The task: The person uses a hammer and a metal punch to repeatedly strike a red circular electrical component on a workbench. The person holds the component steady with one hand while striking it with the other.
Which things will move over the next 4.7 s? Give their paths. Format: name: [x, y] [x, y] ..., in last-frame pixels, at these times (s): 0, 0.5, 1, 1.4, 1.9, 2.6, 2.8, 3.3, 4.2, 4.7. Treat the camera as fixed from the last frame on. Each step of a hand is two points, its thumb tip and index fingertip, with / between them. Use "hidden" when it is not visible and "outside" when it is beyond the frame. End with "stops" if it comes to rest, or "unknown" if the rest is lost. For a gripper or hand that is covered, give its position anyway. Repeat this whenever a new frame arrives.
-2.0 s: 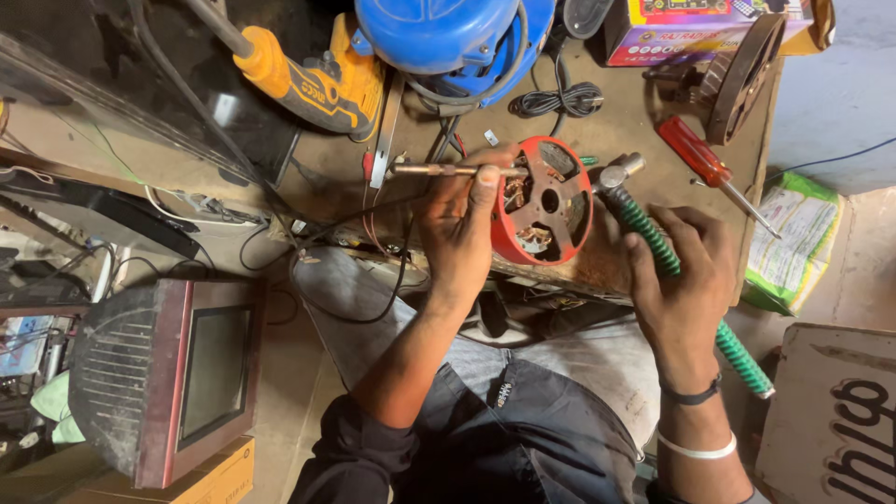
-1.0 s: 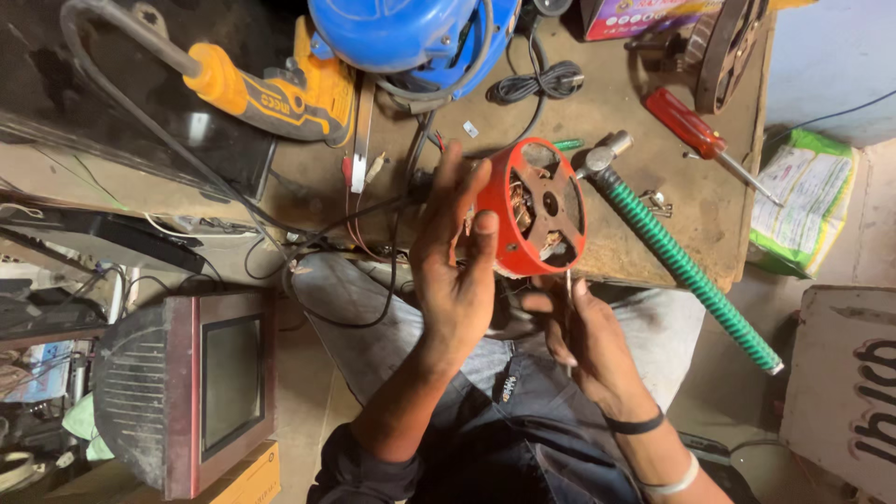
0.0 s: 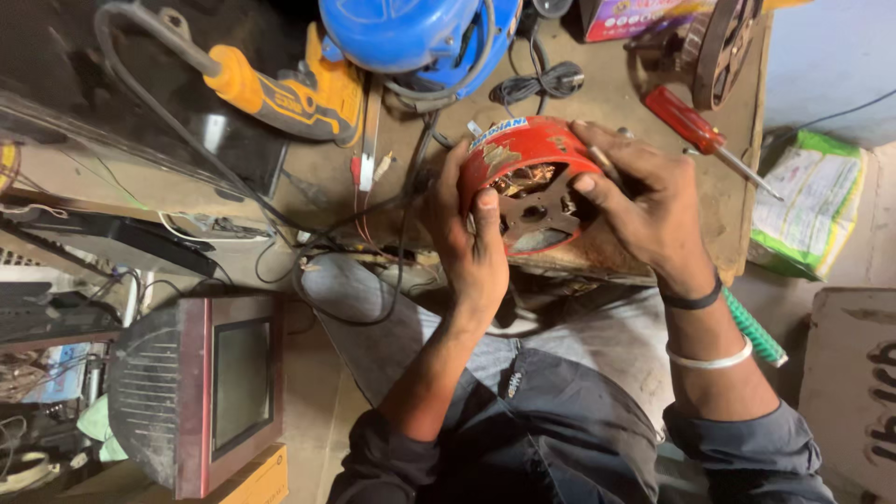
red circular motor housing: [526, 185] [517, 196] [517, 197] [514, 197] [520, 198] [532, 199] [526, 202] [527, 203] [525, 209] [529, 212]
hammer with green handle: [742, 325] [742, 325] [742, 325] [742, 325] [742, 325] [742, 325] [742, 325] [678, 248] [763, 431] [757, 429]
metal punch rod: [609, 265] [680, 194] [611, 196] [570, 197] [581, 210] [564, 231] [575, 230] [552, 227] stops
left hand: [490, 196]/[464, 154] [484, 181]/[455, 159] [503, 199]/[449, 163] [494, 204]/[460, 144] [518, 179]/[479, 142] [545, 211]/[548, 157] [543, 203]/[558, 172] [528, 191]/[534, 175] [532, 197]/[536, 179] [535, 199]/[538, 176]
right hand: [575, 183]/[583, 132] [676, 201]/[668, 201] [629, 209]/[644, 198] [589, 207]/[596, 199] [587, 221]/[596, 211] [572, 239]/[578, 228] [579, 231]/[587, 221] [623, 229]/[652, 197] [696, 365]/[717, 331] [691, 379]/[712, 356]

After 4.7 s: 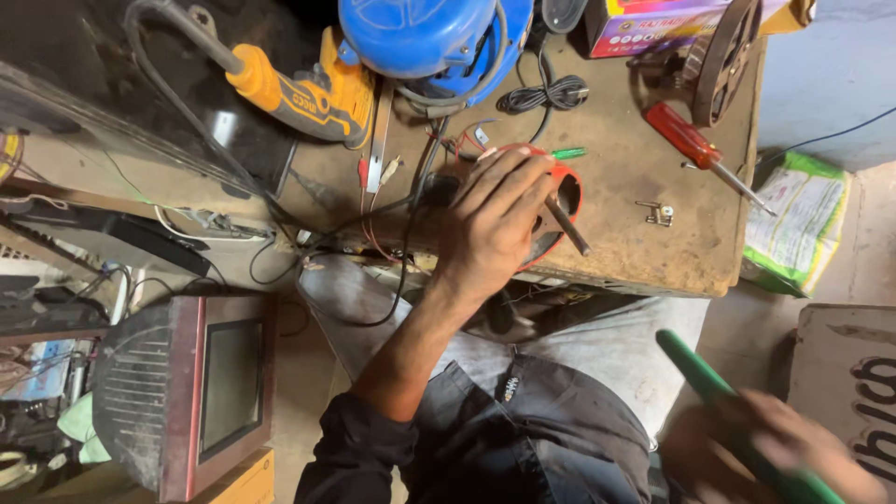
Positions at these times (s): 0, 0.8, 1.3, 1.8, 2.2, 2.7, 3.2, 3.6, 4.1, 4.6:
red circular motor housing: [536, 207] [530, 203] [528, 197] [525, 198] [535, 204] [535, 178] [552, 183] [572, 181] [574, 179] [576, 189]
hammer with green handle: [749, 427] [694, 325] [678, 260] [677, 252] [677, 252] [677, 252] [677, 252] [677, 252] [682, 246] [662, 265]
metal punch rod: [566, 223] [586, 208] [522, 216] [561, 239] [633, 185] [601, 187] [571, 218] [642, 251] [611, 244] [611, 242]
left hand: [542, 195]/[547, 171] [536, 192]/[539, 166] [523, 188]/[525, 171] [540, 205]/[539, 176] [525, 204]/[518, 136] [486, 165]/[487, 129] [511, 183]/[518, 149] [594, 220]/[620, 194] [580, 201]/[590, 192] [575, 207]/[592, 195]
right hand: [688, 377]/[708, 355] [658, 385]/[667, 361] [652, 256]/[670, 211] [577, 247]/[602, 188] [652, 189]/[632, 187] [612, 192]/[605, 182] [567, 222]/[573, 206] [618, 240]/[618, 222] [634, 224]/[662, 190] [632, 249]/[651, 220]

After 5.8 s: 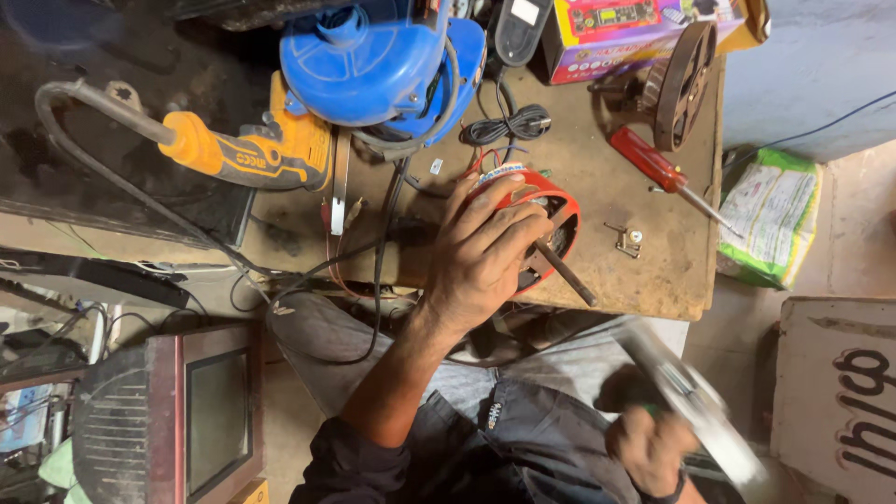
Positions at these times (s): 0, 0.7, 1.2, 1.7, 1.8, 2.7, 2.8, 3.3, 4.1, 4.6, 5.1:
red circular motor housing: [529, 227] [526, 230] [524, 228] [527, 227] [527, 223] [567, 220] [564, 222] [550, 227] [541, 210] [554, 207] [563, 212]
hammer with green handle: [672, 403] [667, 451] [660, 461] [778, 326] [718, 276] [693, 254] stops
metal punch rod: [563, 272] [546, 253] [553, 267] [548, 267] [554, 277] [581, 275] [586, 269] [614, 279] [625, 253] [590, 246] [605, 247]
left hand: [527, 231]/[540, 221] [510, 211]/[523, 202] [518, 226]/[530, 216] [521, 218]/[536, 208] [530, 228]/[540, 217] [564, 240]/[583, 220] [559, 238]/[572, 219] [497, 238]/[538, 210] [508, 202]/[517, 142] [521, 217]/[533, 123] [543, 216]/[576, 152]
right hand: [650, 426]/[650, 383] [668, 462]/[654, 435] [655, 473]/[649, 444] [749, 303]/[727, 308] [692, 264]/[708, 259] [584, 306]/[598, 280] [599, 295]/[614, 271] [603, 286]/[615, 267] [672, 280]/[661, 265] [618, 270]/[622, 254] [620, 254]/[627, 247]

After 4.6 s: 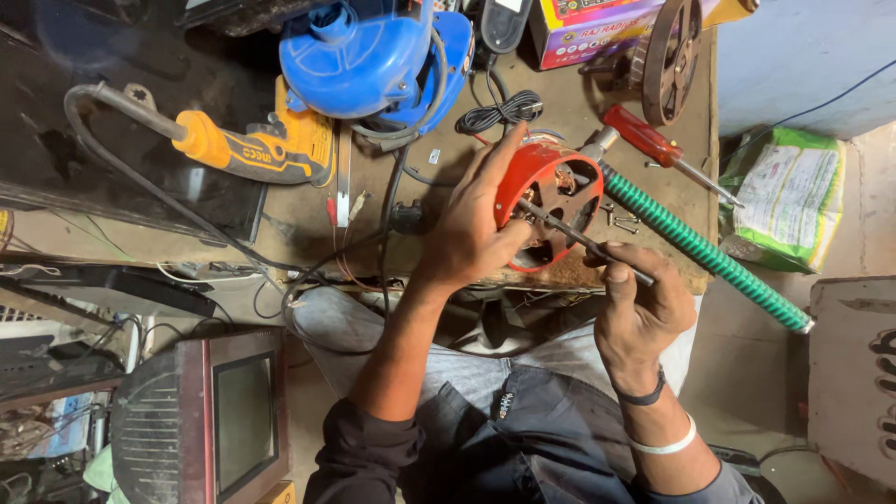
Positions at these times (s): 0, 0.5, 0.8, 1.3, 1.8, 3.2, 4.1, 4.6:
red circular motor housing: [546, 206] [555, 211] [564, 203] [576, 205] [553, 208] [545, 210] [539, 208] [505, 229]
hammer with green handle: [693, 241] [693, 241] [693, 241] [686, 237] [752, 294] [684, 260] [697, 254] [697, 254]
metal punch rod: [585, 242] [599, 241] [616, 257] [612, 279] [566, 260] [528, 268] [690, 261] [547, 299]
left hand: [515, 218]/[519, 126] [536, 215]/[562, 151] [574, 224]/[589, 193] [584, 224]/[591, 210] [538, 215]/[554, 201] [541, 214]/[543, 196] [540, 223]/[514, 178] [475, 222]/[449, 186]
right hand: [614, 264]/[618, 248] [614, 248]/[620, 240] [621, 254]/[624, 246] [626, 213]/[640, 180] [742, 315]/[713, 288] [664, 256]/[680, 235] [714, 267]/[685, 259] [562, 283]/[541, 282]

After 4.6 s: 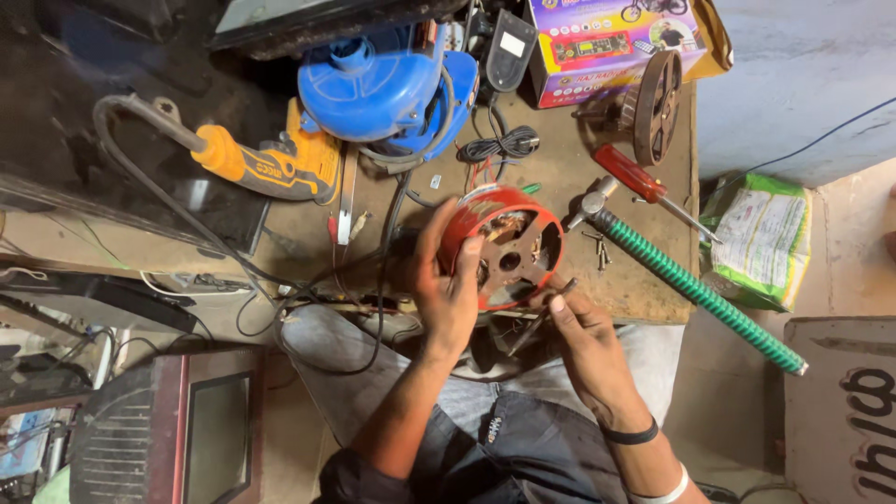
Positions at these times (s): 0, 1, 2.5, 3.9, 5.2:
red circular motor housing: [503, 249] [515, 232] [521, 235] [514, 245] [505, 237]
hammer with green handle: [682, 281] [682, 281] [691, 280] [638, 345] [689, 299]
metal punch rod: [540, 318] [591, 260] [553, 264] [546, 260] [534, 286]
left hand: [476, 241]/[452, 205] [489, 221]/[462, 189] [527, 228]/[536, 221] [507, 227]/[515, 212] [518, 245]/[513, 215]
right hand: [555, 303]/[535, 301] [598, 272]/[603, 258] [611, 236]/[629, 206] [659, 399]/[668, 361] [566, 309]/[561, 301]

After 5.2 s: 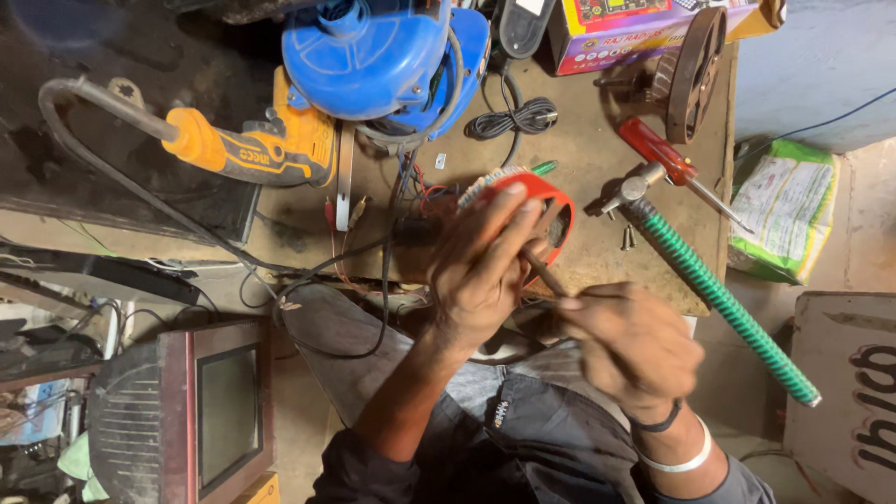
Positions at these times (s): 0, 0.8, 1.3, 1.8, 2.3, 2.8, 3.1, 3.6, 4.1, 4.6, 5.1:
red circular motor housing: [521, 228] [489, 236] [524, 226] [534, 237] [486, 229] [503, 237] [523, 239] [519, 226] [519, 229] [517, 226] [490, 217]
hammer with green handle: [707, 290] [707, 290] [707, 290] [707, 290] [707, 290] [707, 290] [707, 290] [718, 281] [688, 447] [644, 388] [714, 279]
metal punch rod: [552, 283] [572, 267] [559, 261] [560, 304] hidden hidden hidden [538, 248] [552, 257] [545, 249] hidden
left hand: [534, 237]/[531, 204] [462, 208]/[470, 170] [485, 226]/[492, 179] [526, 237]/[520, 185] [466, 254]/[472, 212] [495, 247]/[494, 227] [511, 232]/[523, 211] [528, 216]/[526, 197] [533, 217]/[527, 200] [525, 211]/[522, 194] [465, 186]/[463, 173]
right hand: [586, 309]/[581, 301] [618, 306]/[629, 293] [589, 288]/[604, 282] [545, 324]/[561, 311] [578, 336]/[566, 314] [621, 268]/[644, 242] [663, 261]/[685, 221] [663, 238]/[683, 225] [662, 430]/[663, 400] [641, 379]/[640, 359] [662, 247]/[682, 217]

